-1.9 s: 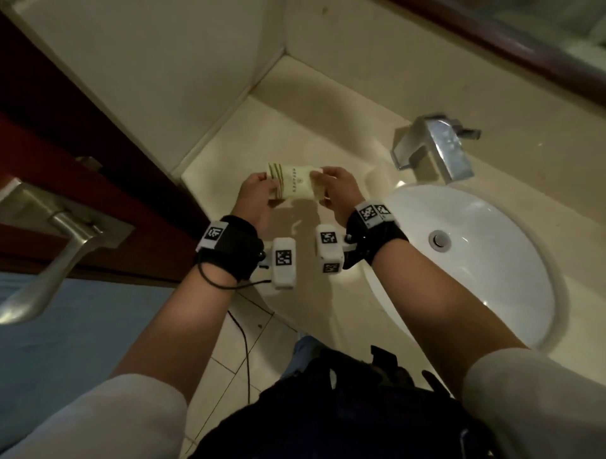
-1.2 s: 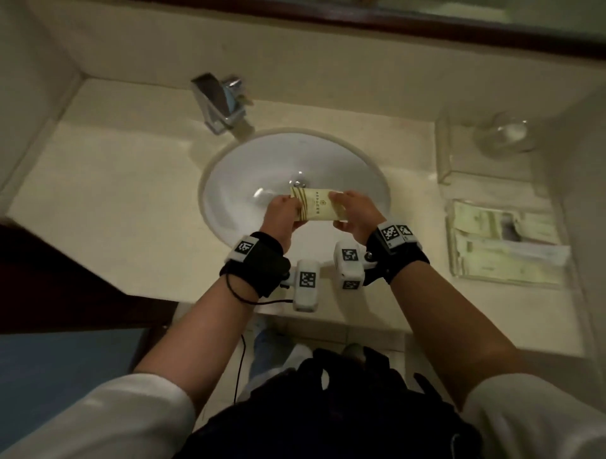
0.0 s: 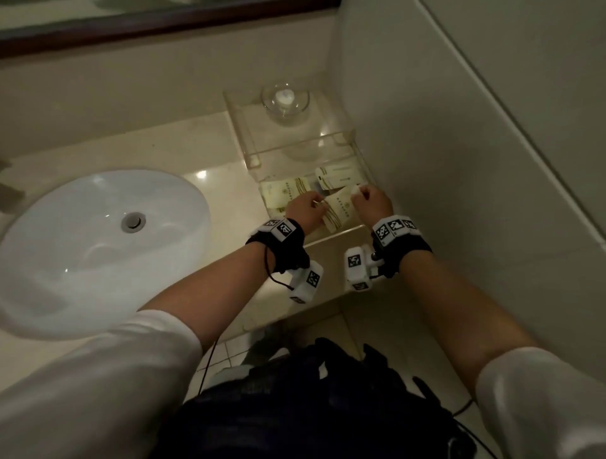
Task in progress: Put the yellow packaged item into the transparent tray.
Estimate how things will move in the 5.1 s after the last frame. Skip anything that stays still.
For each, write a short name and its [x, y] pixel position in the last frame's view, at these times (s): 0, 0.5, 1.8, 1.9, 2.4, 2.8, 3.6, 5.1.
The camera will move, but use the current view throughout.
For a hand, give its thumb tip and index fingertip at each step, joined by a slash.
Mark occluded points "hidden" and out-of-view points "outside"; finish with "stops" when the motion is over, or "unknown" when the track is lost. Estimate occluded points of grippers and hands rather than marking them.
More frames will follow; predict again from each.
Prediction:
left hand: [327, 201]/[325, 203] [337, 203]/[333, 203] [287, 195]/[291, 183] [284, 199]/[289, 184] [277, 205]/[285, 185] [284, 206]/[298, 189] [284, 206]/[298, 187] [316, 223]/[329, 200]
right hand: [355, 190]/[351, 194] [371, 195]/[374, 197] [352, 215]/[354, 196] [348, 215]/[351, 195] [315, 184]/[337, 172] [324, 184]/[336, 167] [321, 194]/[337, 170] [355, 220]/[350, 202]

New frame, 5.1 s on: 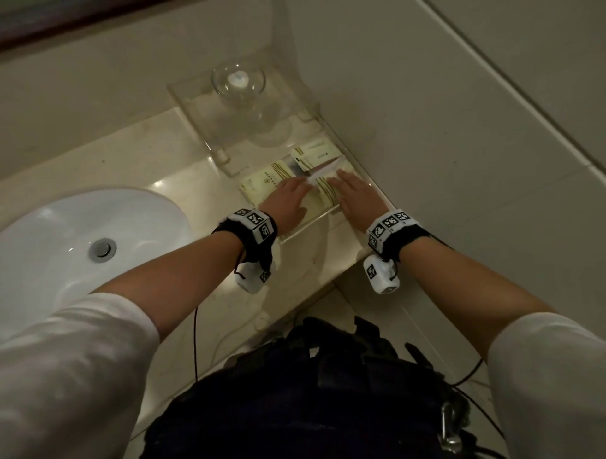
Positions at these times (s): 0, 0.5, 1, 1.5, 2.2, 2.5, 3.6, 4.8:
small pale yellow box: [315, 154] [315, 154] [319, 151] [320, 151] [323, 145] [330, 143] [324, 152] [325, 150]
left hand: [303, 206]/[310, 180] [301, 169]/[301, 158] [295, 169]/[298, 167] [294, 178]/[295, 180] [300, 178]/[318, 170] [320, 164]/[325, 147] [310, 169]/[314, 149] [307, 169]/[324, 153]
right hand: [340, 195]/[331, 178] [342, 196]/[337, 172] [338, 192]/[327, 165] [339, 194]/[324, 175] [331, 199]/[324, 178] [336, 200]/[330, 170] [336, 198]/[343, 169] [334, 198]/[338, 168]

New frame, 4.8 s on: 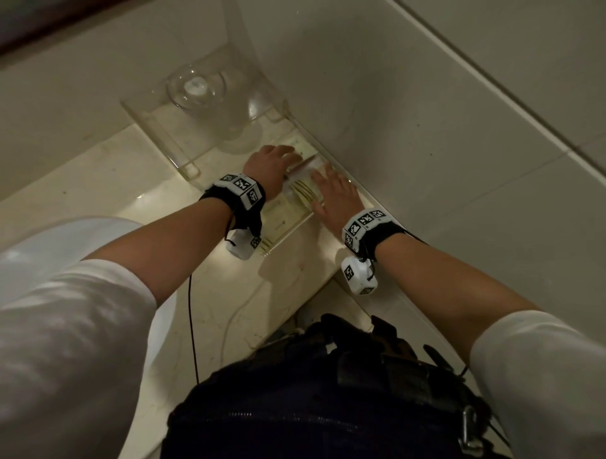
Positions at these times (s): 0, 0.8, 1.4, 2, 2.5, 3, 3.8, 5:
yellow striped packet: [308, 190] [311, 188] [312, 189] [312, 181] [317, 181] [317, 181] [314, 191] [319, 192]
left hand: [283, 174]/[299, 154] [268, 213]/[273, 195] [263, 228]/[274, 215] [263, 235]/[264, 207] [235, 240]/[240, 220] [240, 241]/[245, 218] [265, 215]/[261, 188] [223, 215]/[226, 216]
right hand: [315, 201]/[315, 168] [324, 203]/[311, 179] [326, 206]/[307, 182] [313, 200]/[299, 175] [280, 225]/[266, 204] [282, 230]/[268, 203] [318, 201]/[302, 179] [331, 191]/[333, 200]

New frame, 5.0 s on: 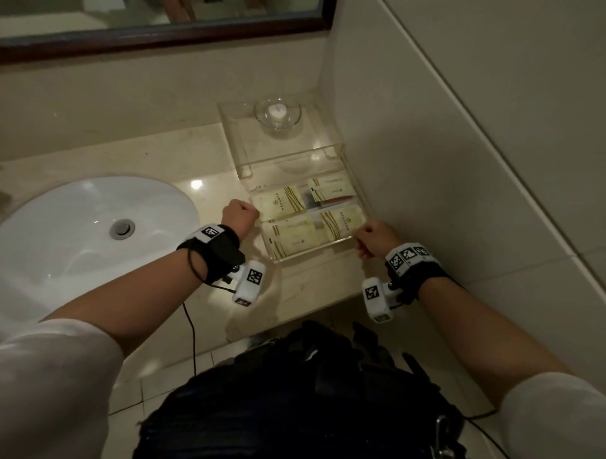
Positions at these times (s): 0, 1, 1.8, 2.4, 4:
transparent tray: [309, 216] [311, 216] [311, 214] [303, 197] [286, 147]
left hand: [255, 215]/[256, 216] [262, 234]/[266, 238] [262, 227]/[265, 231] [256, 207]/[261, 209] [242, 177]/[243, 173]
right hand: [354, 231]/[354, 239] [367, 236]/[352, 235] [365, 233]/[351, 233] [361, 212]/[346, 214] unknown

